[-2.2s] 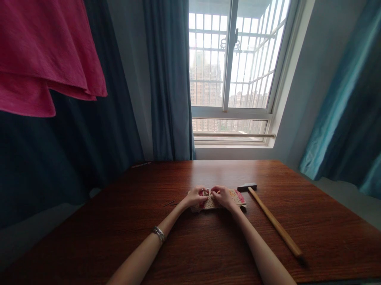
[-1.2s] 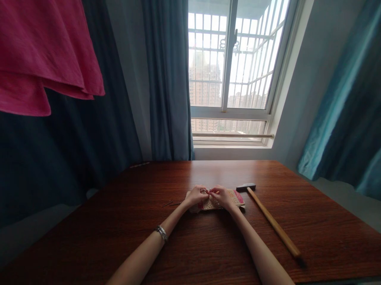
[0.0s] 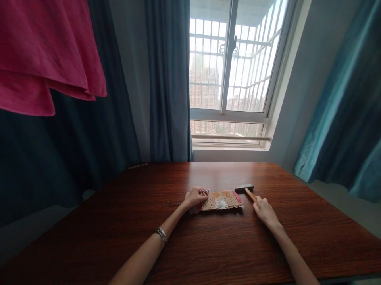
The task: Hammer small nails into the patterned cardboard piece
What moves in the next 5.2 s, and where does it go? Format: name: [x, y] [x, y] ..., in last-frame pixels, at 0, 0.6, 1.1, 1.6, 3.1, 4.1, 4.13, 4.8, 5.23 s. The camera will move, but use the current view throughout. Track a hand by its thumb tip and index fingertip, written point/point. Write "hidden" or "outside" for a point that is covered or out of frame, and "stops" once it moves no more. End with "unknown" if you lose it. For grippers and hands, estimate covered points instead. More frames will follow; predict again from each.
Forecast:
wooden-handled hammer: [264, 215] [245, 205] [234, 203] [233, 207] [232, 208] stops
right hand: [256, 203]/[255, 200] [231, 190]/[228, 183] [221, 189]/[218, 182] [220, 192]/[217, 184] stops

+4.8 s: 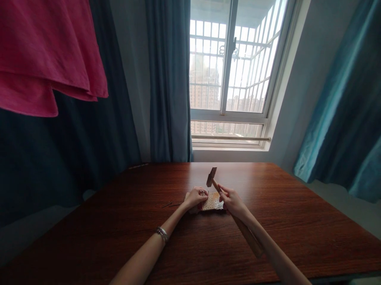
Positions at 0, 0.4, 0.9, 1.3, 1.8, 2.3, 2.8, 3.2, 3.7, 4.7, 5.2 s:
wooden-handled hammer: [230, 208] [229, 209] [231, 209] [230, 210] [230, 211] [236, 209] [241, 213] stops
right hand: [220, 193]/[217, 185] [219, 194]/[217, 186] [221, 194]/[218, 186] [220, 194]/[217, 186] [220, 194]/[218, 186] [230, 193]/[230, 186] [236, 196]/[236, 189] stops

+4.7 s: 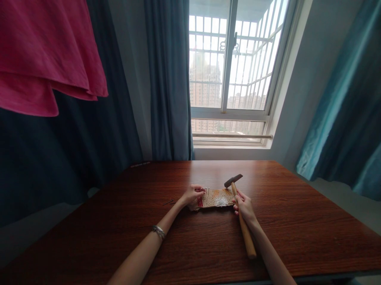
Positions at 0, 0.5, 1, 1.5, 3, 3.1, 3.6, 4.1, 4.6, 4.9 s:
wooden-handled hammer: [240, 211] [240, 211] [239, 210] [232, 205] [225, 203] [225, 205] stops
right hand: [236, 195]/[237, 188] [236, 195]/[237, 188] [235, 194]/[235, 186] [222, 190]/[219, 182] [213, 191]/[209, 183] stops

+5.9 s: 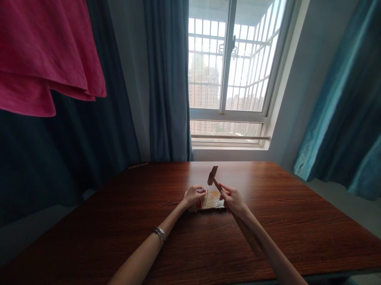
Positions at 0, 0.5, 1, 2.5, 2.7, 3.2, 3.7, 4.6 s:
wooden-handled hammer: [230, 207] [229, 207] [229, 208] [230, 208] [230, 207] [230, 206] [230, 208] [263, 211]
left hand: [207, 194]/[205, 192] [207, 194]/[206, 193] [208, 194]/[206, 194] [208, 195]/[207, 194] [208, 195]/[207, 194] [208, 195]/[207, 195] [208, 196]/[207, 196] [200, 196]/[201, 180]
right hand: [221, 191]/[218, 183] [219, 193]/[216, 184] [217, 192]/[214, 184] [219, 192]/[216, 184] [219, 192]/[215, 184] [219, 191]/[216, 183] [219, 192]/[216, 184] [253, 197]/[252, 193]

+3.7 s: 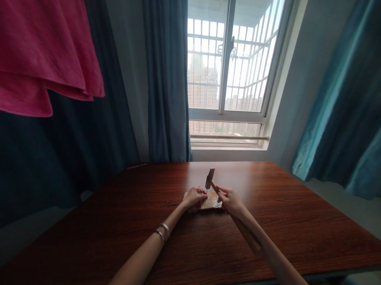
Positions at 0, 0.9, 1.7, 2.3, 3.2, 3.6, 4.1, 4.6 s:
wooden-handled hammer: [229, 208] [263, 211] [274, 218] stops
small metal nail: hidden hidden [170, 205] [170, 205] [173, 199] [204, 217] [202, 216] [210, 191]
left hand: [208, 196]/[207, 195] [200, 196]/[201, 179] [168, 202]/[169, 201] [163, 205]/[163, 207] [172, 198]/[172, 200] [203, 218]/[202, 219] [204, 219]/[203, 222] [198, 201]/[198, 189]
right hand: [219, 192]/[215, 184] [253, 197]/[251, 192] [264, 207]/[266, 208] [264, 208]/[265, 210] [256, 202]/[252, 200] [208, 220]/[204, 218] [205, 219]/[203, 218] [213, 188]/[211, 189]

